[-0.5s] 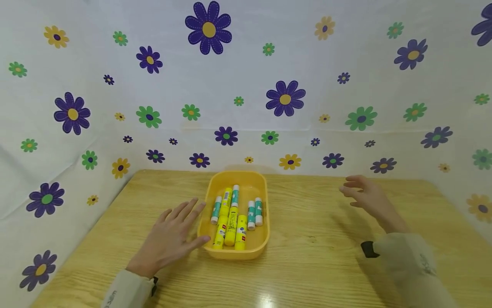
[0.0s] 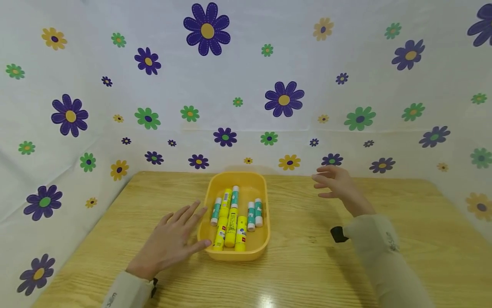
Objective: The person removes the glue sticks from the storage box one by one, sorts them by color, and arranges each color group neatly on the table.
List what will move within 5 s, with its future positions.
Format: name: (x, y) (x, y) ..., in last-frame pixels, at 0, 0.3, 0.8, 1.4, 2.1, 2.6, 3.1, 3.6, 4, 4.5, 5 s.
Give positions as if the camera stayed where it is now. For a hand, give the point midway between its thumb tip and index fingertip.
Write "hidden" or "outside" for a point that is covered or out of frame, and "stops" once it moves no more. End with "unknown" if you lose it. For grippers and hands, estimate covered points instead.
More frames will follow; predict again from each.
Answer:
green and white glue stick: (235, 197) (235, 197) (235, 197) (235, 197) (235, 197) (235, 197) (235, 197) (233, 197) (232, 198) (236, 189) (250, 178)
right hand: (313, 172) (297, 169) (275, 168) (256, 170) (242, 175) (237, 180) (237, 185) (233, 189) (232, 194) (236, 183) (251, 174)

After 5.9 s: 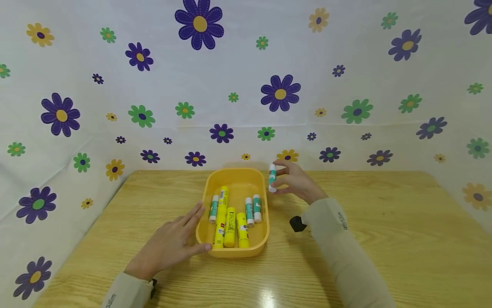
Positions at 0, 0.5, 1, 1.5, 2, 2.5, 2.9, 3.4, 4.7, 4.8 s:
green and white glue stick: (272, 178) (282, 183) (288, 188) (294, 193) (299, 200) (304, 204) stops
right hand: (273, 172) (282, 178) (289, 182) (293, 187) (297, 195) (300, 200) (299, 200) (300, 198) (291, 167) (287, 165)

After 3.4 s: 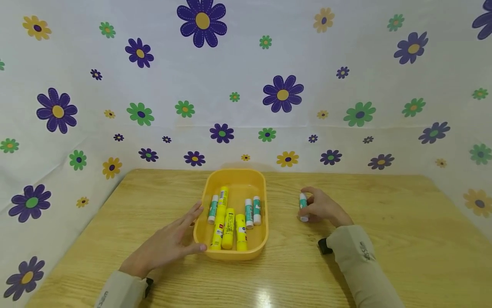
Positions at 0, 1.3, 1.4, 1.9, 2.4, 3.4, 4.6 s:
right hand: (300, 201) (292, 169) (288, 166) (266, 164) (246, 167) (231, 179) (226, 192)

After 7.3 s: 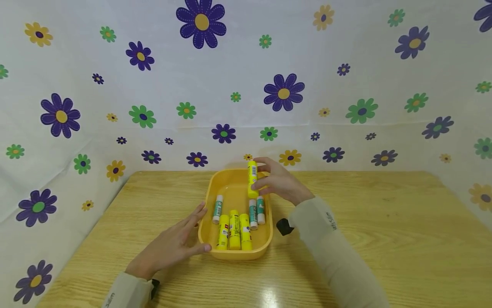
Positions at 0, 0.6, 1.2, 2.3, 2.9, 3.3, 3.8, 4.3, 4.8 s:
yellow glue stick: (253, 179) (262, 181) (273, 186) (296, 199) (307, 214) (312, 226) (315, 233) (317, 237) (316, 242)
right hand: (254, 171) (264, 173) (274, 178) (296, 191) (305, 204) (309, 215) (311, 223) (312, 227) (311, 233)

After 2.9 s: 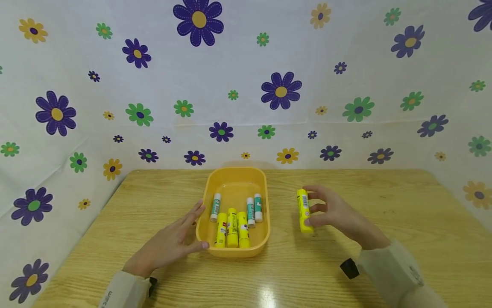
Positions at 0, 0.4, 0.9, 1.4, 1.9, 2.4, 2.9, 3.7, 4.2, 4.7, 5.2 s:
yellow glue stick: (304, 211) (309, 223) (312, 230) (315, 234) (313, 239) stops
right hand: (302, 202) (307, 213) (308, 220) (310, 224) (308, 231) (308, 230) (308, 229) (302, 181) (283, 165) (261, 159) (246, 163)

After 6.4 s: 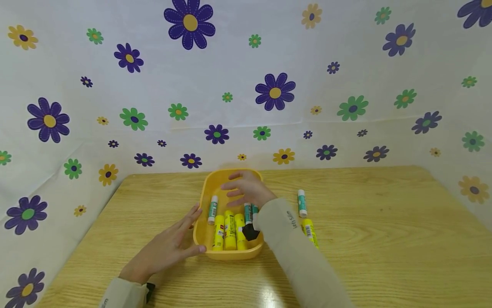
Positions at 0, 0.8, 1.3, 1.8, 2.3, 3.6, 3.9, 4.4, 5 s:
green and white glue stick: (213, 210) (213, 210) (212, 210) (208, 207) (213, 194) (236, 181) (239, 180) (250, 178) (262, 178)
right hand: (227, 181) (219, 188) (214, 193) (207, 193) (212, 188) (235, 175) (239, 174) (249, 172) (261, 171)

